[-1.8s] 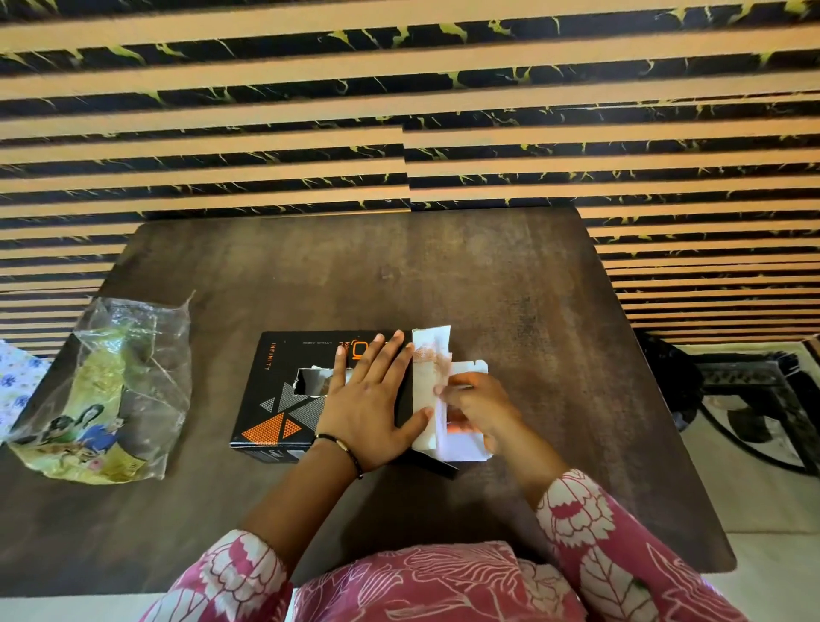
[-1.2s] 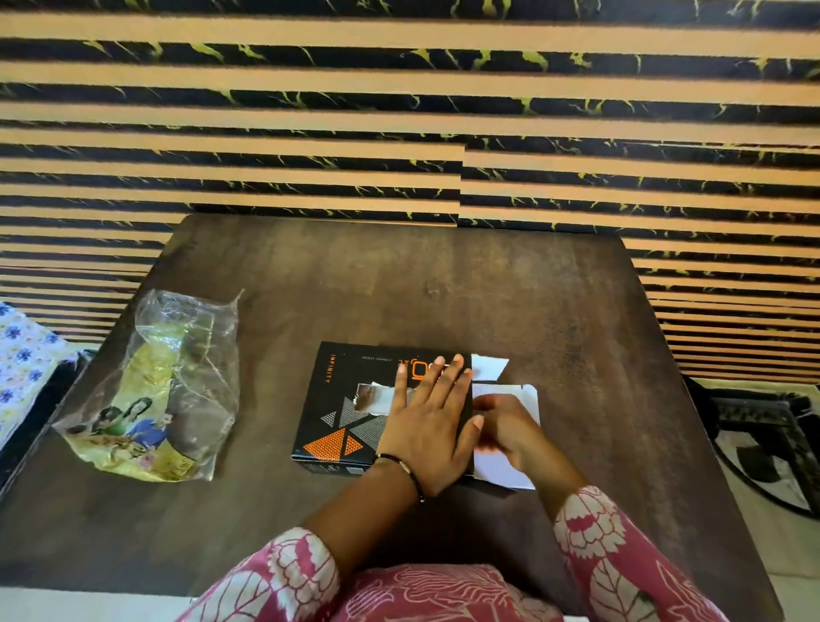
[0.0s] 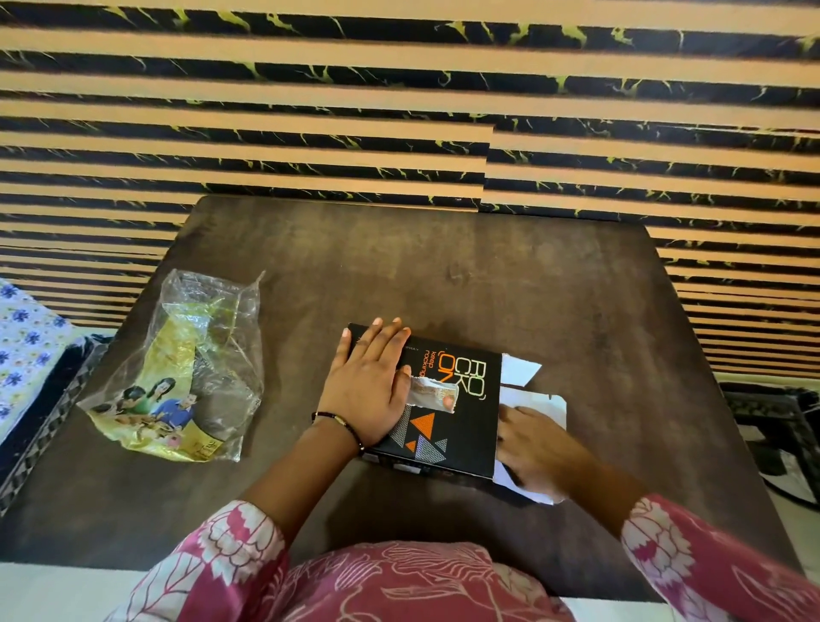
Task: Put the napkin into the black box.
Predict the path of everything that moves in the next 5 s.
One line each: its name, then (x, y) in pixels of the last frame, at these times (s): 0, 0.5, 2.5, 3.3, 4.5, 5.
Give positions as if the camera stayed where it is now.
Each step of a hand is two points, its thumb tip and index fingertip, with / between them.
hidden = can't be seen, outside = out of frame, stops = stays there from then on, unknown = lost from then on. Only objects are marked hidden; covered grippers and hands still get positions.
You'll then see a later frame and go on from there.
black cardboard box with orange print: (420, 401) (421, 403) (418, 403) (422, 403) (409, 396) (404, 385)
left hand: (406, 364)/(406, 322) (406, 365)/(406, 323) (408, 367)/(406, 324) (407, 365)/(406, 325) (509, 449)/(495, 350) (508, 421)/(504, 336)
right hand: (505, 468)/(491, 452) (509, 452)/(505, 439) (534, 484)/(496, 456) (487, 459)/(465, 435) (519, 389)/(551, 347) (513, 395)/(490, 366)

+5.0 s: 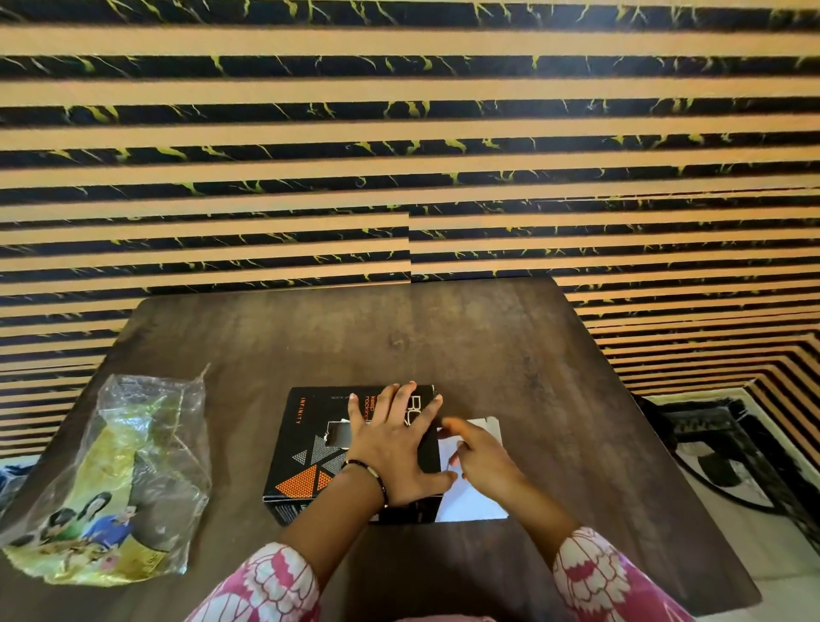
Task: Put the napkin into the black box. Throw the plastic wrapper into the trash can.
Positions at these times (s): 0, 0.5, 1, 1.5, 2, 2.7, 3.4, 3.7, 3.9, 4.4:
black cardboard box with orange print: (355, 453) (357, 456) (352, 457) (354, 458) (354, 458) (362, 457) (383, 400) (382, 345) (381, 311) (381, 284)
left hand: (454, 469)/(440, 389) (449, 469)/(440, 398) (449, 472)/(444, 399) (427, 430)/(421, 390) (423, 425)/(421, 390) (323, 423)/(311, 395) (344, 389)/(311, 356) (349, 335)/(320, 306) (352, 302)/(324, 277) (353, 274)/(328, 253)
right hand: (460, 444)/(435, 421) (507, 458)/(522, 439) (483, 457)/(486, 452) (446, 447)/(444, 420) (434, 444)/(430, 413) (424, 451)/(433, 417) (444, 386)/(449, 359) (437, 331)/(442, 313) (431, 299)/(435, 283) (426, 272)/(429, 257)

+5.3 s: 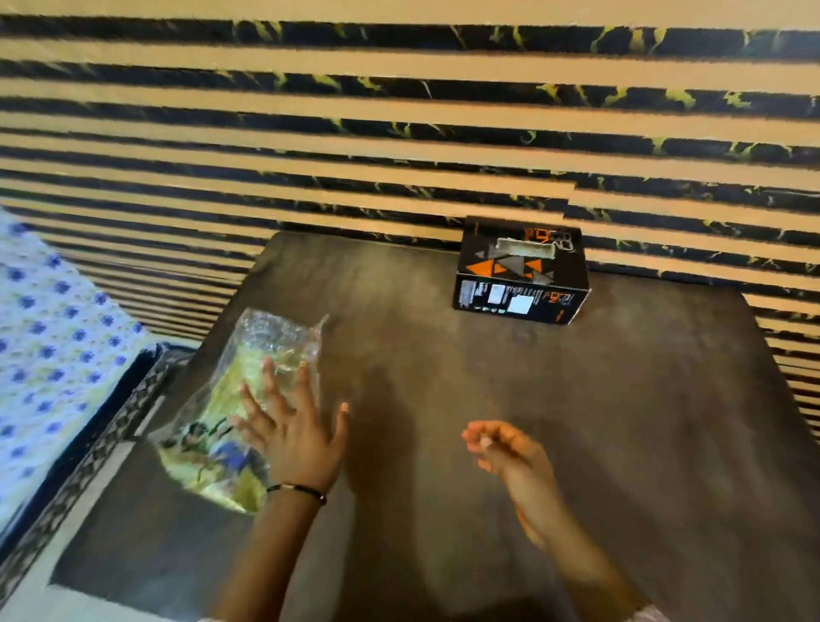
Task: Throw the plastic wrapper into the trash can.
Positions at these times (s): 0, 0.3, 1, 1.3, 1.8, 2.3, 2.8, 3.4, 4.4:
clear and yellow plastic wrapper: (243, 408) (271, 409) (442, 415) (458, 395) (484, 429) (496, 414) (465, 415) (589, 498) outside
left hand: (349, 403)/(303, 363) (375, 470)/(338, 425) (413, 464)/(366, 426) (481, 502)/(440, 415) (444, 467)/(457, 464) (483, 463)/(486, 432) (480, 450)/(477, 439) (622, 555)/(624, 497) outside
right hand: (479, 443)/(468, 434) (479, 472)/(464, 464) (496, 442)/(523, 406) (477, 454)/(462, 431) (521, 486)/(523, 417) (523, 480)/(490, 438) (484, 492)/(496, 421) (600, 543)/(599, 495) outside

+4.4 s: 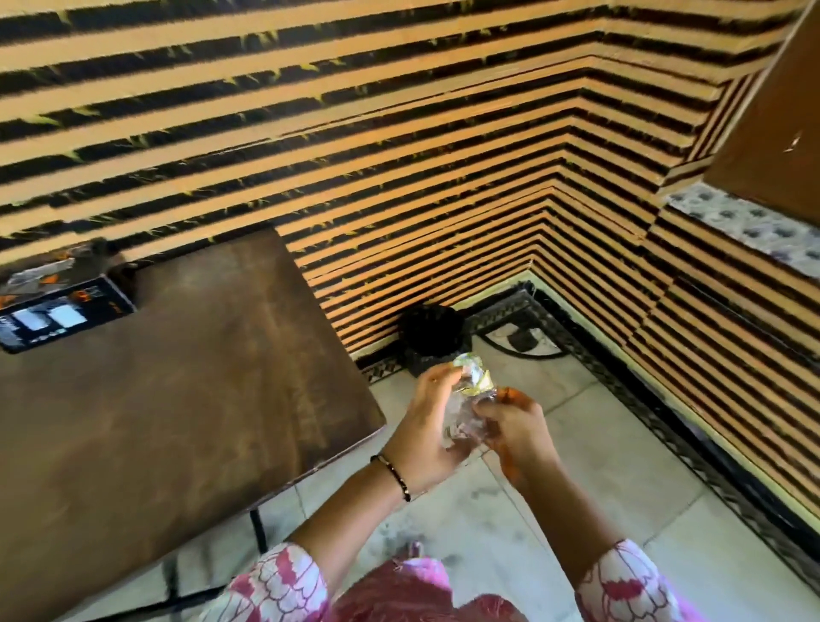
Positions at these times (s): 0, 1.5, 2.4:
clear and yellow plastic wrapper: (469, 396) (459, 287) (425, 294)
left hand: (474, 437)/(467, 367) (438, 315)/(418, 323) (428, 300)/(418, 304)
right hand: (471, 410)/(470, 399) (467, 298)/(467, 293) (449, 300)/(441, 302)

